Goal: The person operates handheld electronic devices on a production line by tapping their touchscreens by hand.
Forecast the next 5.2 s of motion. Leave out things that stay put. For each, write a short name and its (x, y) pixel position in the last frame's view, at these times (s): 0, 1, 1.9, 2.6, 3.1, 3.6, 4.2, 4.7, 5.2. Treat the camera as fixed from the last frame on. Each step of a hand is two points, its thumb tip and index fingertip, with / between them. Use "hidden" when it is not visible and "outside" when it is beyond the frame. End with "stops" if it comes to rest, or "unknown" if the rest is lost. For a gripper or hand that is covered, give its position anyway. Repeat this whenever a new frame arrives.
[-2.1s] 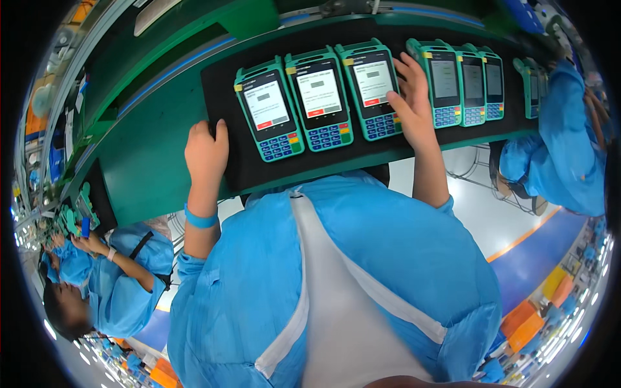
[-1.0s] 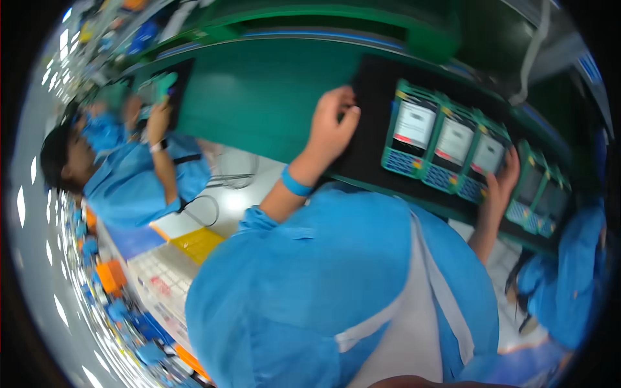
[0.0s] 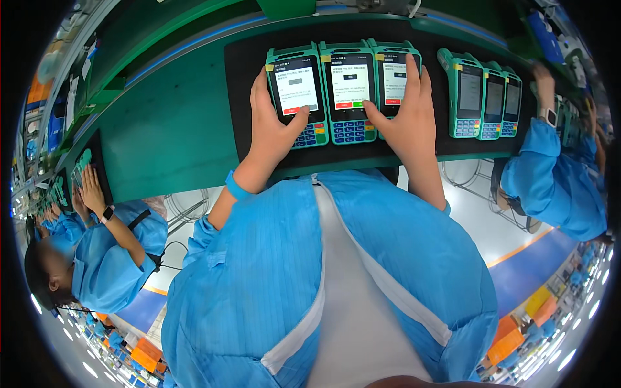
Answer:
black mat with three green payment terminals: hidden hidden hidden hidden (87, 176) (87, 176) (87, 176) (161, 117) (166, 118)
right hand: (378, 103)/(414, 58) (416, 94)/(435, 66) (417, 95)/(439, 66) (417, 94)/(440, 67) (417, 94)/(439, 65) (416, 93)/(438, 65) (421, 96)/(442, 66) (426, 93)/(448, 66) (427, 91)/(449, 65)

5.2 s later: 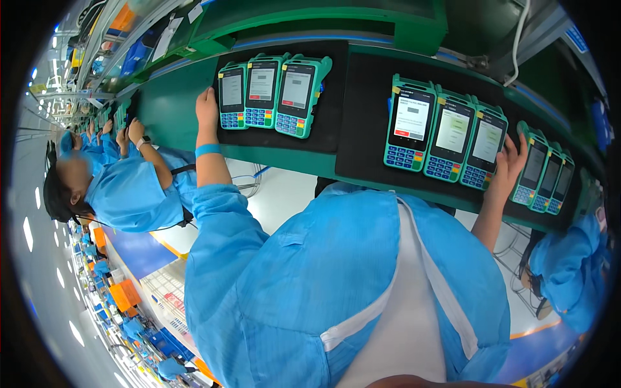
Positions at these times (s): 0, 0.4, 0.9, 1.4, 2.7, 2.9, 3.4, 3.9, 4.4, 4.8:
left hand: (212, 88)/(213, 87) (227, 89)/(223, 88) (228, 88)/(219, 90) (223, 100)/(223, 96) (303, 109)/(306, 86) (387, 149)/(403, 128) (368, 135)/(376, 111) (205, 97)/(202, 99) (210, 83)/(206, 91) (213, 90)/(210, 87)

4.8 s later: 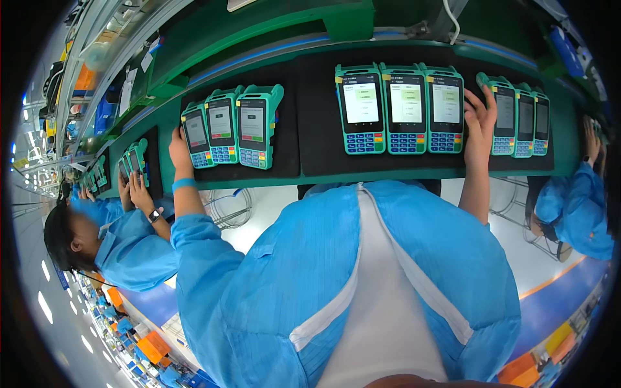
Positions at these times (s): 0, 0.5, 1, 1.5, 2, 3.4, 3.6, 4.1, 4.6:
black mat with three green payment terminals: (225, 129) (227, 133) (255, 126) stops
left hand: (181, 129)/(179, 127) (186, 135)/(182, 131) (212, 133)/(198, 124) (228, 135)/(207, 119) (261, 129)/(215, 102) (234, 141)/(217, 114) (236, 138)/(217, 114) (230, 140)/(219, 115) (255, 133)/(255, 111)
right hand: (468, 111)/(483, 87) (436, 118)/(454, 88) (350, 122)/(349, 93) (305, 129)/(316, 89) (299, 128)/(309, 86) (301, 121)/(310, 85) (302, 122)/(311, 86) (304, 126)/(302, 105) (304, 126)/(304, 98)

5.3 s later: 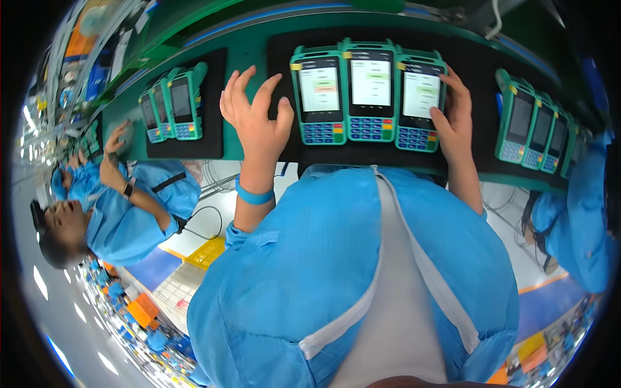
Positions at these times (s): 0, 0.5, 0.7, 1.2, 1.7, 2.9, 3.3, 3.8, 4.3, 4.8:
black mat with three green payment terminals: (170, 109) (166, 112) (168, 111) (178, 107) (189, 109) (193, 106) stops
left hand: (281, 102)/(279, 81) (225, 130)/(213, 117) (220, 126)/(210, 108) (232, 111)/(228, 113) (271, 119)/(270, 115) (271, 120)/(267, 103) (320, 102)/(294, 69) (280, 109)/(270, 88) (197, 127)/(188, 117) (208, 128)/(205, 115)
right hand: (431, 110)/(442, 76) (435, 109)/(448, 72) (435, 108)/(451, 70) (430, 110)/(448, 69) (436, 106)/(455, 69) (439, 105)/(457, 66) (434, 105)/(454, 67) (438, 104)/(458, 67) (441, 104)/(462, 67) unknown

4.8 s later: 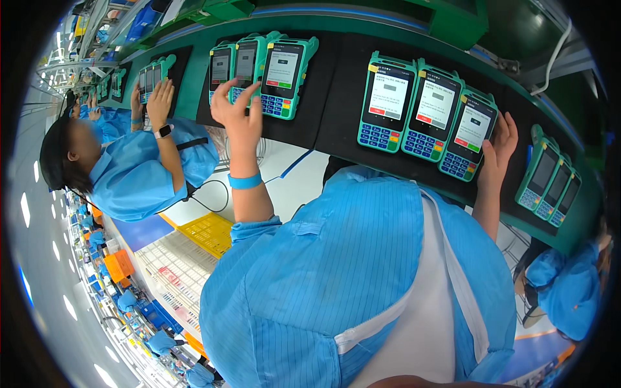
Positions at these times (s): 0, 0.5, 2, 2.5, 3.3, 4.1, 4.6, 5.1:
black mat with three green payment terminals: (249, 73) (249, 73) (249, 73) (249, 73) (249, 73) (232, 75) (231, 77) (255, 76)
left hand: (259, 99)/(260, 85) (241, 96)/(238, 83) (249, 77)/(250, 58) (280, 87)/(289, 65) (379, 113)/(356, 72) (194, 87)/(189, 86) (201, 77)/(196, 74) (216, 75)/(208, 74)

